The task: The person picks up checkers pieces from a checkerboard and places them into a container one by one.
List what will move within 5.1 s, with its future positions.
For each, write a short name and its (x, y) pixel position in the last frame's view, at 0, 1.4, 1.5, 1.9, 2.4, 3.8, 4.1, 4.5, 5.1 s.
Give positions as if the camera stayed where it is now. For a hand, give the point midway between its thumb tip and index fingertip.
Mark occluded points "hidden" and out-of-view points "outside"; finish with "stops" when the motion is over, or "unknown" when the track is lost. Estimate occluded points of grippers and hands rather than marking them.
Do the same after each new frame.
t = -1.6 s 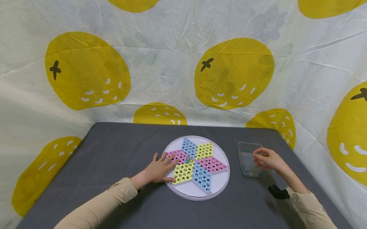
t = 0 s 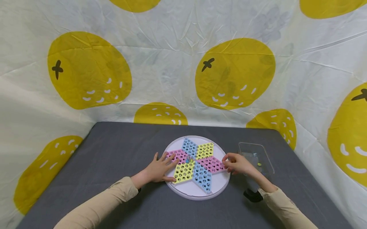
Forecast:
yellow glass marble: (192, 161) (192, 161) (192, 161) (192, 161) (192, 161) (192, 162) (193, 161) (195, 161) (200, 161)
right hand: (227, 164) (201, 163) (200, 163) (196, 162) (195, 162) (196, 163) (196, 163) (198, 164) (205, 163)

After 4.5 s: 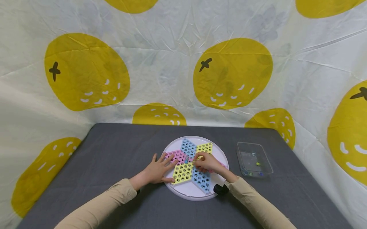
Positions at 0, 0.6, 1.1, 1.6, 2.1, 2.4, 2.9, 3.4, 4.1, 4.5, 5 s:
yellow glass marble: (193, 161) (198, 161) (205, 159) (213, 159) (221, 158) (228, 156) (238, 154) (249, 152) (256, 151) (257, 151) (247, 169)
right hand: (197, 164) (203, 163) (209, 163) (218, 161) (226, 159) (231, 157) (243, 155) (254, 153) (262, 152) stops

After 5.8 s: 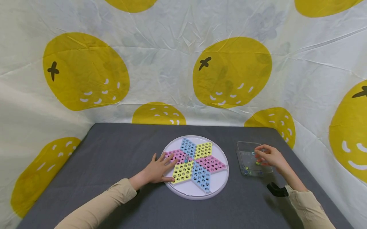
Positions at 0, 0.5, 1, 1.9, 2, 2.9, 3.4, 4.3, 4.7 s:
right hand: (259, 152) (256, 151) (249, 153) (226, 156) (224, 156) (204, 159) (196, 159) (190, 158) (190, 159)

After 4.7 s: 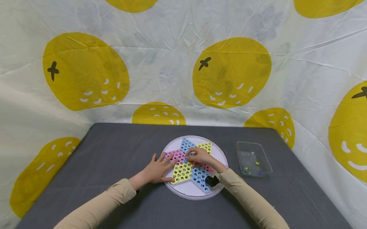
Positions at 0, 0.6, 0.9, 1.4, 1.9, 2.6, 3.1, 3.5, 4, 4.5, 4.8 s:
dark green glass marble: (187, 158) (186, 158) (187, 158) (189, 158) (192, 159) (201, 159) (211, 159) (218, 160) (225, 160) (232, 160) (238, 159)
right hand: (190, 159) (190, 159) (190, 159) (192, 159) (195, 162) (206, 162) (215, 161) (222, 162) (229, 161) (237, 161) (242, 160)

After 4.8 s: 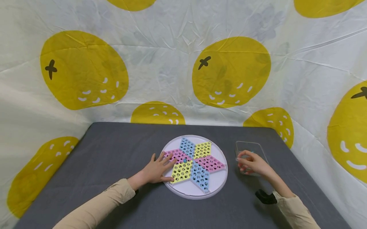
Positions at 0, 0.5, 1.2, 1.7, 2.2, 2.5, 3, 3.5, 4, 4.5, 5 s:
dark green glass marble: (237, 159) (248, 156) (255, 152) hidden hidden hidden hidden hidden hidden hidden hidden
right hand: (242, 159) (252, 157) (260, 153) (261, 153) (259, 154) (257, 153) (250, 154) (244, 155) (234, 156) (224, 156) (217, 154)

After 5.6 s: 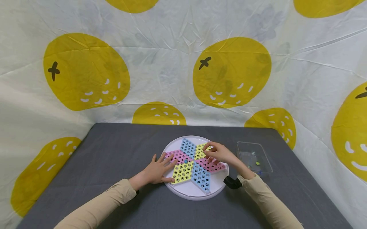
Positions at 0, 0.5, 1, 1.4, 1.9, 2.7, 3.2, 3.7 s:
right hand: (207, 153) (198, 156) (192, 160) (190, 162) (189, 163) (189, 163) (191, 163) (194, 165)

